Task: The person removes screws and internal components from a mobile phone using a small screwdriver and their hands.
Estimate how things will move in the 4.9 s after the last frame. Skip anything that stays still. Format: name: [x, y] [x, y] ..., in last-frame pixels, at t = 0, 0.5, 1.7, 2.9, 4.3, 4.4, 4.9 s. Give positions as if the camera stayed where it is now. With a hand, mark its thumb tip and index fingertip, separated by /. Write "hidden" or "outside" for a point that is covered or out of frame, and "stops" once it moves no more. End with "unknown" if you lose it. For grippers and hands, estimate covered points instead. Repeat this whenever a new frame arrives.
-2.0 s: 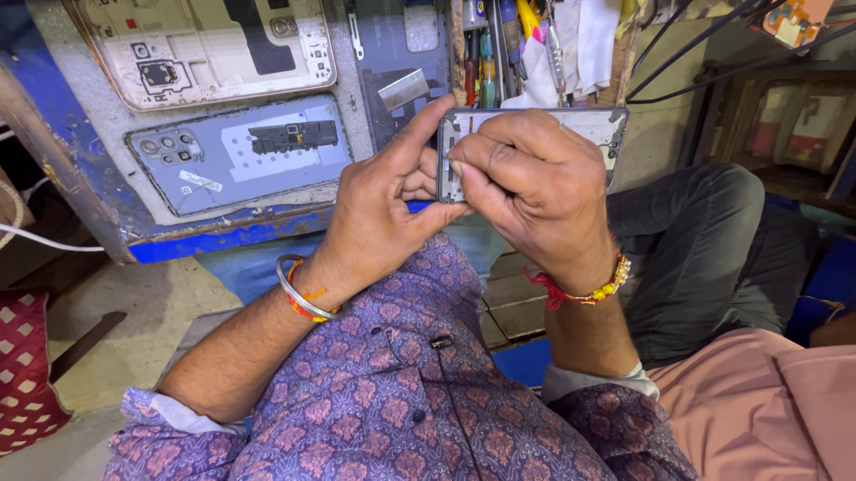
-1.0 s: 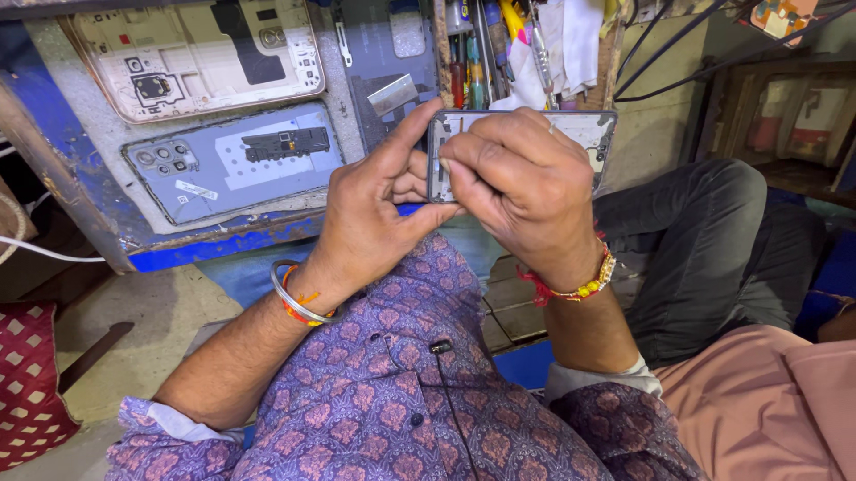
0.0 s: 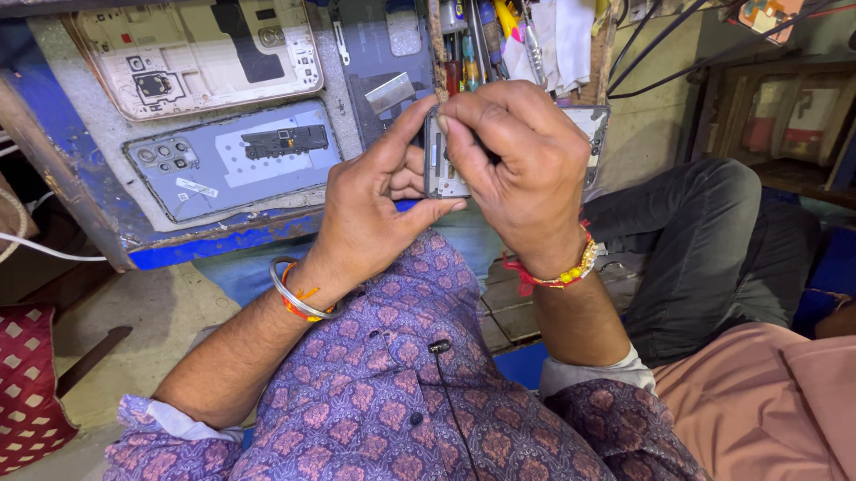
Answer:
grey phone mid-frame chassis: [515, 150] [515, 152] [513, 153] [515, 145] [546, 142] stops
left hand: [459, 207]/[427, 95] [446, 208]/[428, 99] [456, 207]/[424, 96] [424, 110]/[404, 105] [441, 192]/[435, 163] [450, 187]/[443, 171] [470, 195]/[424, 158]
right hand: [446, 123]/[451, 112] [441, 193]/[447, 181] [446, 121]/[452, 105] [497, 104]/[500, 90] [576, 114]/[576, 101] [573, 105]/[571, 98] [641, 101]/[633, 86]

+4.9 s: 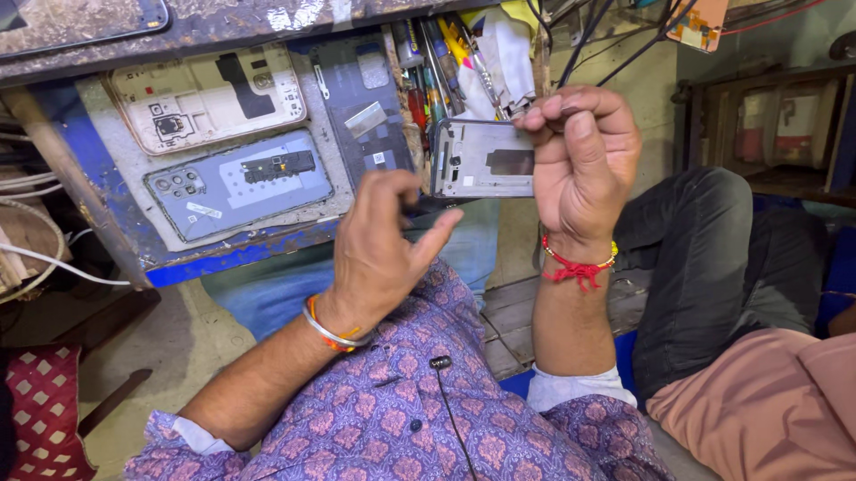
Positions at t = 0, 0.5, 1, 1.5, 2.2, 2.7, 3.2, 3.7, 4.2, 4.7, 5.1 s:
grey phone mid-frame chassis: [506, 159] [514, 166] [479, 142] [431, 228] [425, 228] [425, 228] [423, 222] [430, 223] [428, 220] stops
left hand: [448, 211]/[405, 181] [466, 215]/[473, 109] [450, 149]/[473, 30] [385, 160]/[466, 145] [379, 157]/[455, 129] [376, 155]/[458, 127] [380, 152]/[462, 128] [384, 160]/[443, 153] [379, 146]/[463, 124] [372, 141]/[456, 126] [373, 142]/[457, 125]
right hand: [582, 118]/[574, 106] [595, 130]/[582, 122] [676, 251]/[667, 223] [445, 174]/[452, 162] [412, 160]/[415, 146] [403, 175]/[403, 157] [406, 193]/[406, 177] [410, 146]/[412, 134] [408, 200]/[408, 185] [405, 270]/[403, 257] [407, 302]/[403, 286]

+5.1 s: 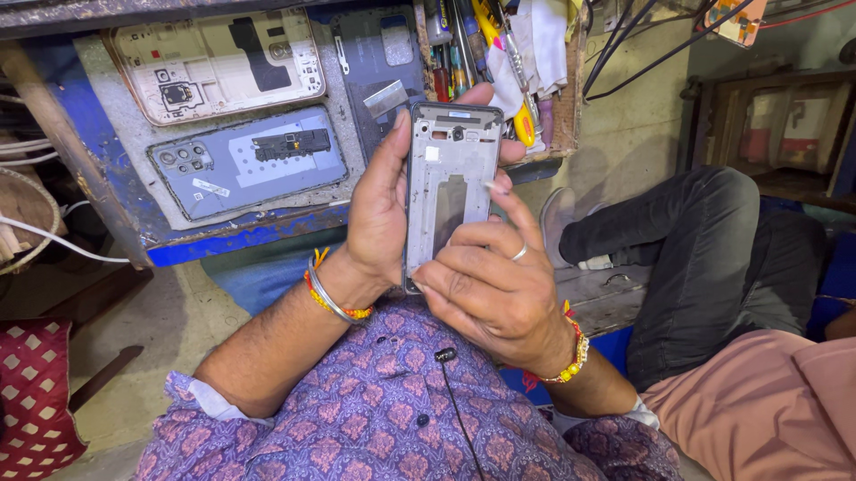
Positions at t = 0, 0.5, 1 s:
right hand: [425, 287]/[423, 271] [426, 240]/[430, 226] [439, 144]/[443, 130]

